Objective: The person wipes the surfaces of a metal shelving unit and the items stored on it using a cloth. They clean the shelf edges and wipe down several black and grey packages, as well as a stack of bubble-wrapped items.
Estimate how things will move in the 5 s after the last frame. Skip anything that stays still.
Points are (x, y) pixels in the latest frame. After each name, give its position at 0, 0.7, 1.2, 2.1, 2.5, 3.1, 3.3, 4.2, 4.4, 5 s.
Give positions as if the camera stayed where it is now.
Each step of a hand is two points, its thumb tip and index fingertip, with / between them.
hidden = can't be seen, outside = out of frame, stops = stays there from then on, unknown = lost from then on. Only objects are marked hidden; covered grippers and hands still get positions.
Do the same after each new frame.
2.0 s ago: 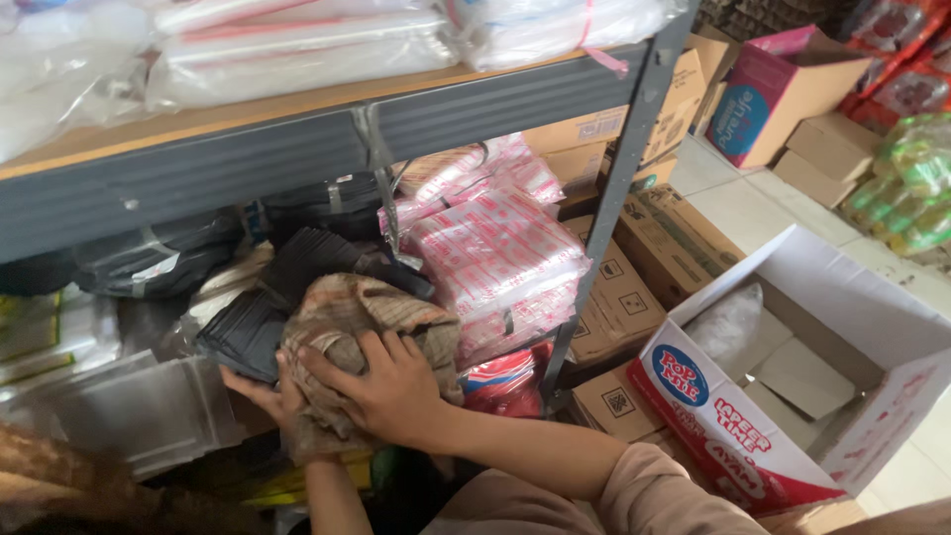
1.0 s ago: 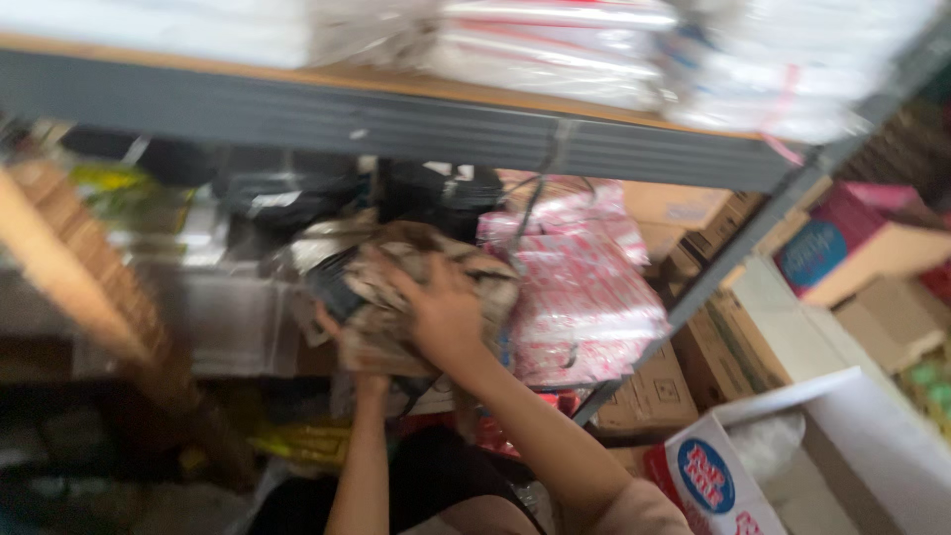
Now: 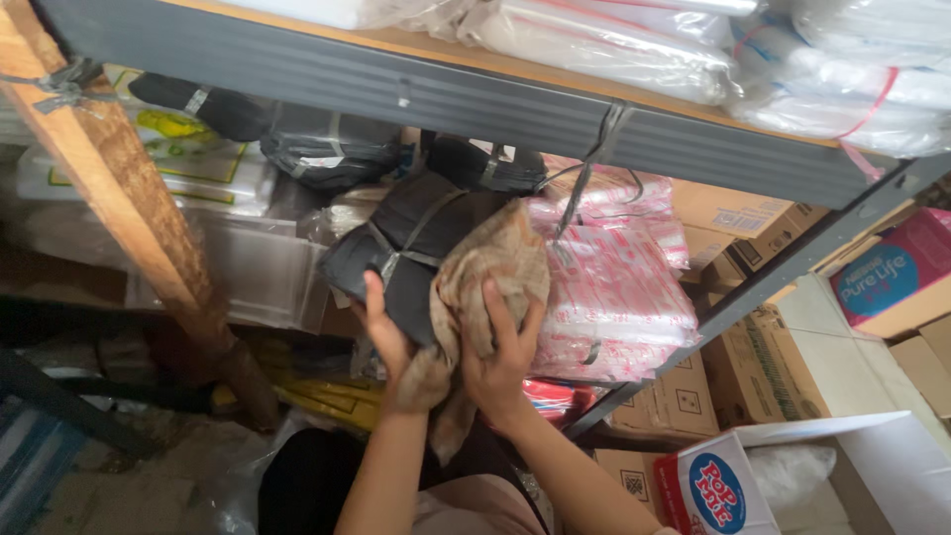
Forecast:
beige checked cloth: (483, 297) (523, 382) (579, 335) (507, 251) (480, 248) (557, 256) (556, 258) (557, 263) (550, 259) (526, 218)
black bag bundle with label: (409, 253) (455, 264) (527, 239) (421, 306) (435, 311) (448, 290) (441, 260) (460, 175) (466, 167) (477, 159)
left hand: (367, 275)/(367, 256) (401, 315)/(357, 280) (458, 285)/(440, 268) (398, 310)/(410, 293) (412, 330)/(413, 301) (419, 305)/(385, 274) (412, 258)/(415, 240) (498, 129)/(478, 134) (486, 133)/(450, 141) (481, 176)/(502, 134)
right hand: (473, 316)/(496, 281) (579, 341)/(528, 332) (559, 317)/(625, 303) (478, 298)/(508, 223) (487, 240)/(487, 219) (531, 241)/(518, 212) (521, 254)/(522, 213) (521, 251)/(519, 215) (515, 250)/(515, 212) (518, 198)/(528, 166)

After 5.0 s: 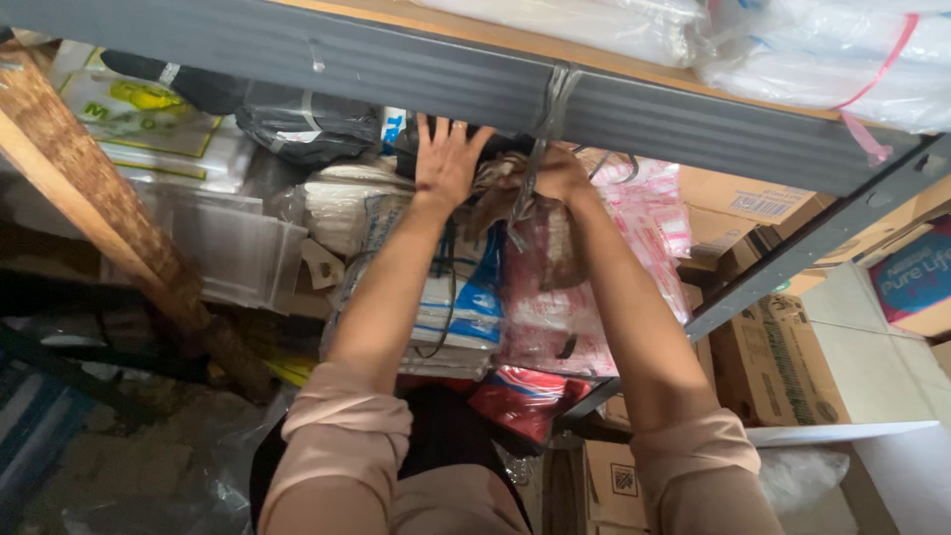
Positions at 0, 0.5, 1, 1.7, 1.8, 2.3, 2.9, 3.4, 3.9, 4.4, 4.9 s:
beige checked cloth: (517, 205) (505, 200) (501, 194) (409, 230) stops
black bag bundle with label: (461, 141) (440, 150) (427, 130) (378, 163) stops
left hand: (467, 159)/(489, 113) (458, 153)/(461, 131) (448, 190)/(444, 125) (277, 311)/(223, 249) (211, 373)/(129, 330) unknown
right hand: (506, 185)/(520, 149) (485, 161)/(490, 146) (468, 165)/(492, 112) (300, 302)/(271, 233) (249, 349)/(196, 297) unknown

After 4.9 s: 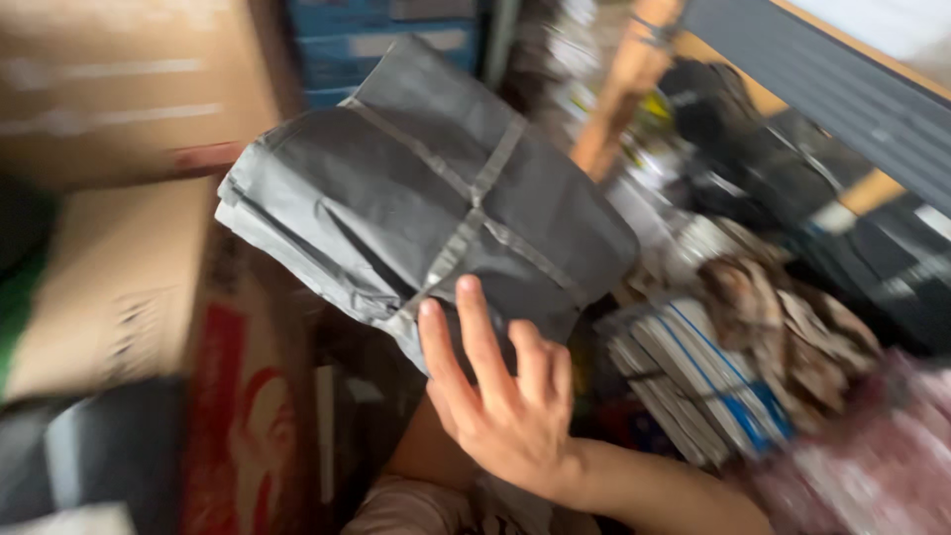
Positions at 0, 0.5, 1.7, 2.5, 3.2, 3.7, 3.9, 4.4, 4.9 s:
beige checked cloth: (780, 330) (780, 330) (581, 226) (654, 164) (692, 311) (766, 455) (897, 398) outside (714, 276)
large dark grey bag bundle: (431, 208) (552, 263) (536, 219) (558, 354) (589, 293) (825, 353) (759, 332) (754, 354) (785, 364)
left hand: (378, 265)/(426, 216) (531, 272)/(568, 274) (540, 269)/(576, 288) (534, 293)/(567, 316) (561, 288)/(591, 315) (862, 386)/(881, 297) (862, 394)/(846, 325) (788, 434)/(843, 390) (689, 435)/(696, 427)
right hand: (444, 351)/(430, 305) (749, 319)/(776, 278) (547, 323)/(557, 301) (663, 284)/(672, 261) (655, 376)/(671, 370) (848, 431)/(851, 420) (853, 426)/(867, 433) outside (721, 350)/(717, 339)

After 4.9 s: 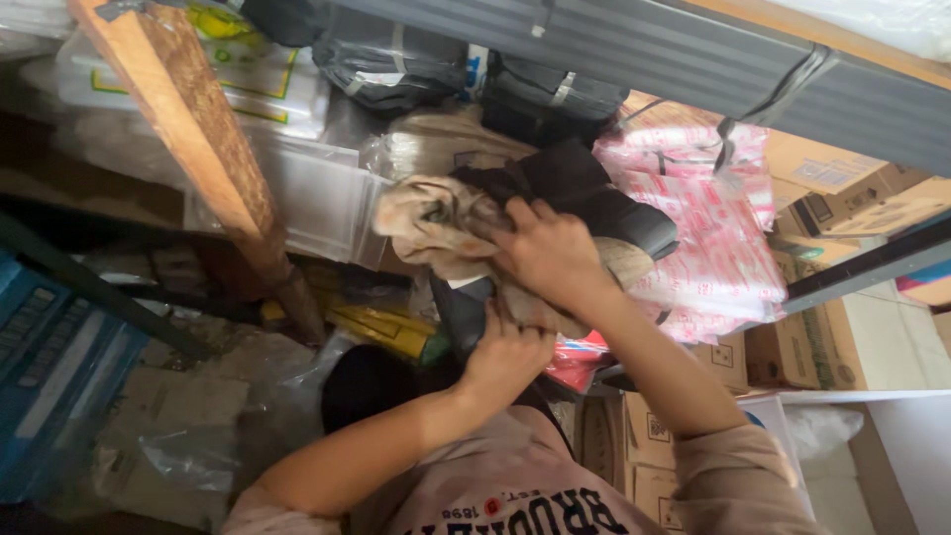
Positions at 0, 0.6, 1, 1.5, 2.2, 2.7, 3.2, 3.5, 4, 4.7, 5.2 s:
beige checked cloth: (468, 238) (620, 221) (683, 265) (680, 324) (530, 419) (426, 481) outside hidden hidden outside outside
large dark grey bag bundle: (557, 223) (519, 260) (549, 223) (521, 178) (420, 225) stops
left hand: (538, 337)/(535, 322) (477, 312)/(429, 275) (492, 258)/(416, 205) (438, 191)/(417, 151) (422, 277)/(392, 235) (155, 510)/(61, 526) unknown
right hand: (507, 252)/(495, 239) (640, 224)/(650, 210) (696, 266)/(705, 275) (722, 344)/(704, 335) (522, 411)/(536, 390) (378, 463)/(372, 389) unknown

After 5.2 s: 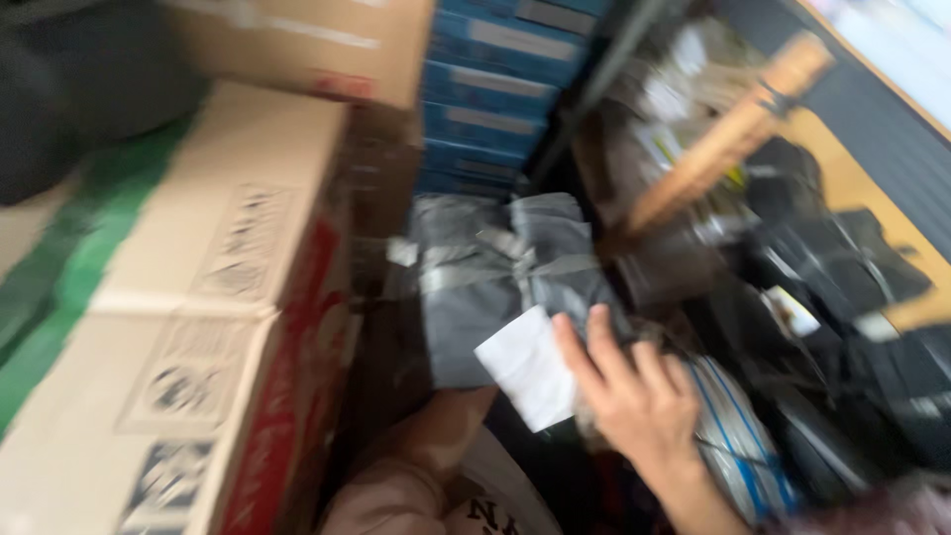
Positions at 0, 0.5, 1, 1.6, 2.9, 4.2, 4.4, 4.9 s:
beige checked cloth: (597, 416) (741, 396) (636, 336) (629, 338) (711, 358) (768, 400) (767, 329) (686, 339)
small dark grey bag bundle: (505, 290) (554, 313) (590, 333) (606, 269) (593, 299) (624, 314) (631, 296) (635, 300)
white paper label: (530, 366) (571, 479) stops
left hand: (471, 271)/(482, 224) (565, 294)/(578, 260) (616, 312)/(629, 282) (613, 305)/(621, 271) (603, 310)/(599, 259) (580, 320)/(591, 286) (600, 322)/(594, 275) (583, 341)/(588, 305)
right hand: (599, 350)/(564, 310) (804, 366)/(824, 354) (646, 302)/(664, 279) (541, 310)/(559, 277) (761, 339)/(767, 332) (780, 389)/(817, 387) (690, 342)/(741, 309) (711, 321)/(716, 294)

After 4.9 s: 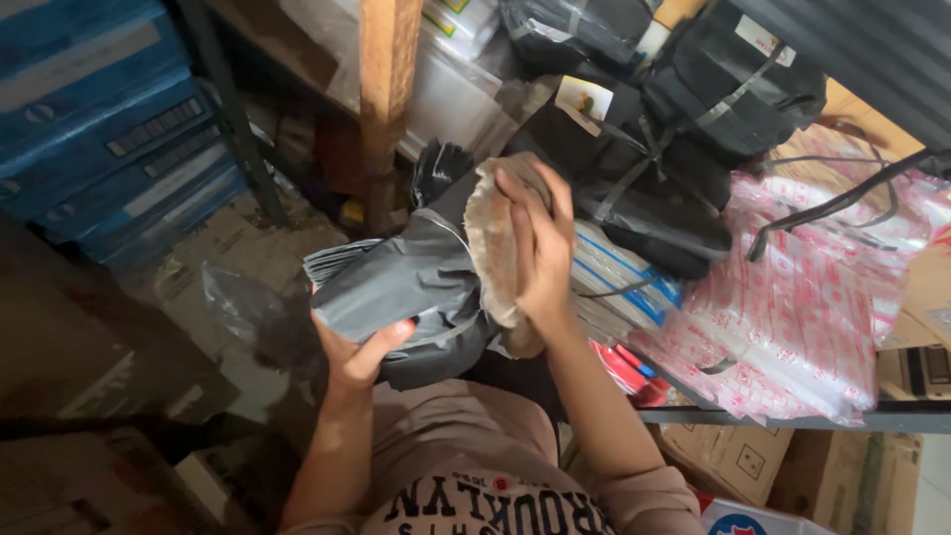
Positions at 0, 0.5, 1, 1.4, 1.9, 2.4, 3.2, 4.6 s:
beige checked cloth: (502, 245) (495, 319) (592, 313) (627, 311) (615, 305) (570, 311) (317, 365) outside
small dark grey bag bundle: (416, 282) (480, 197) (736, 150) (664, 91) hidden hidden (531, 49) hidden
left hand: (406, 324)/(384, 273) (393, 255)/(343, 188) (657, 52)/(669, 74) (617, 8)/(646, 3) (607, 3)/(608, 2) (567, 111)/(550, 73) (125, 353)/outside outside
right hand: (515, 204)/(501, 171) (491, 325)/(495, 295) (610, 312)/(632, 279) (670, 310)/(721, 270) (665, 305)/(713, 268) (612, 309)/(647, 268) (311, 308)/(299, 248) unknown

